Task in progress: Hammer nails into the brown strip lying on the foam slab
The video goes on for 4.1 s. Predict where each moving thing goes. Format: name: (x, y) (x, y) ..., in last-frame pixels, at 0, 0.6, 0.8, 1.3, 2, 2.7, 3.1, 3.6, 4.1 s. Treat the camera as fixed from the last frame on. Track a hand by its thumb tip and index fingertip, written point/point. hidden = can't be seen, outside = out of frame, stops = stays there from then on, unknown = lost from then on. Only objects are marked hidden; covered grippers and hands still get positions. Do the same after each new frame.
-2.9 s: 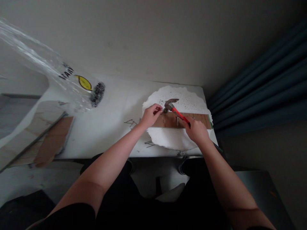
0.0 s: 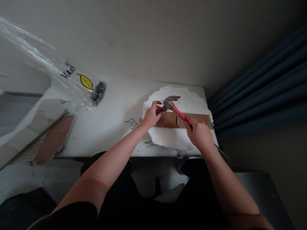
left hand: (163, 112)/(161, 105) (163, 112)/(161, 106) (163, 113)/(161, 106) (163, 112)/(161, 105) (163, 113)/(161, 106) (163, 113)/(161, 106) (161, 114)/(162, 107) (155, 112)/(159, 106) (156, 113)/(159, 107)

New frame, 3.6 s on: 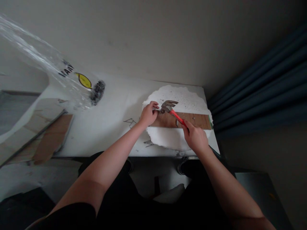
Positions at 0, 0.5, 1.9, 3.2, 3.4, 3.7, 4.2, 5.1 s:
claw hammer with red and black handle: (182, 122) (183, 121) (189, 115) (189, 115) (190, 114) (192, 115) (191, 117) (191, 117)
left hand: (155, 112)/(159, 106) (155, 113)/(159, 106) (153, 110)/(153, 108) (167, 122)/(163, 116) (161, 118)/(159, 114) (159, 117)/(157, 115) (152, 114)/(156, 112) (155, 113)/(156, 112)
right hand: (183, 126)/(183, 120) (182, 125)/(182, 120) (187, 117)/(187, 115) (187, 115)/(189, 115) (189, 114)/(190, 113) (189, 116)/(191, 114) (170, 113)/(169, 113) (165, 115)/(165, 115)

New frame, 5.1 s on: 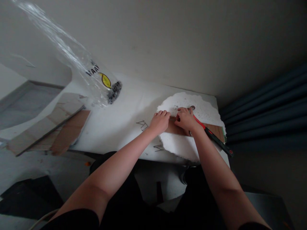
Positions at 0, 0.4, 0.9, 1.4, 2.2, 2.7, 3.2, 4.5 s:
left hand: (168, 118)/(169, 117) (169, 118)/(169, 117) (169, 118)/(169, 117) (172, 124)/(172, 118) stops

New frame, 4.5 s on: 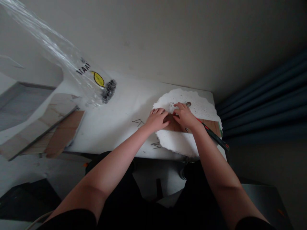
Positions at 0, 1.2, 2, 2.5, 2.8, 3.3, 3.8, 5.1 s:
small bunch of nails: (156, 144) (156, 144) (156, 144) (156, 144) (152, 140) (142, 122) hidden hidden
left hand: (169, 122)/(168, 116) (169, 122)/(168, 116) (143, 130)/(142, 129) (156, 146)/(156, 144) (149, 141)/(150, 140) (145, 121)/(146, 118) (169, 121)/(168, 114) (168, 126)/(168, 117)
right hand: (175, 117)/(173, 117) (151, 152)/(150, 152) (154, 153)/(152, 151) (156, 173)/(154, 173) (155, 174)/(153, 173) (151, 161)/(153, 159) (172, 116)/(172, 117) (172, 117)/(171, 117)

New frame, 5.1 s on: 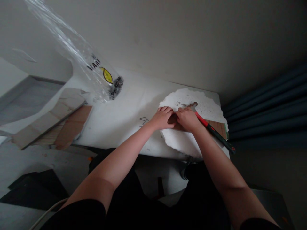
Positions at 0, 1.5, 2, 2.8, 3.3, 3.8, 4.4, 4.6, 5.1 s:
left hand: (174, 125)/(175, 116) (174, 125)/(174, 116) (174, 125)/(174, 116) (174, 125)/(175, 115) (179, 120)/(179, 115) (178, 109)/(177, 108) (168, 106)/(170, 108) (170, 109)/(167, 113) (172, 117)/(168, 118)
right hand: (179, 116)/(177, 116) (178, 116)/(177, 117) (178, 116)/(177, 116) (179, 116)/(178, 116) (183, 115)/(184, 117) (181, 113)/(183, 117) (179, 113)/(178, 115) (178, 115)/(177, 116) (177, 116)/(175, 116)

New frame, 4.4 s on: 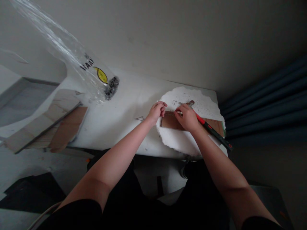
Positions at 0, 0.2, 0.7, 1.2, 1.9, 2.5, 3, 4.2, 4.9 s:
left hand: (165, 105)/(166, 107) (166, 108)/(164, 112) (169, 116)/(165, 117) (169, 117)/(165, 116) (168, 116)/(165, 115) (169, 116)/(165, 115) (169, 116)/(165, 115) (157, 98)/(163, 108) (152, 94)/(164, 103)
right hand: (175, 112)/(175, 114) (175, 114)/(174, 115) (173, 115)/(172, 115) (172, 114)/(171, 114) (172, 113)/(171, 114) (172, 113)/(171, 115) (173, 114)/(173, 116) (181, 105)/(178, 107) (167, 112)/(166, 113)

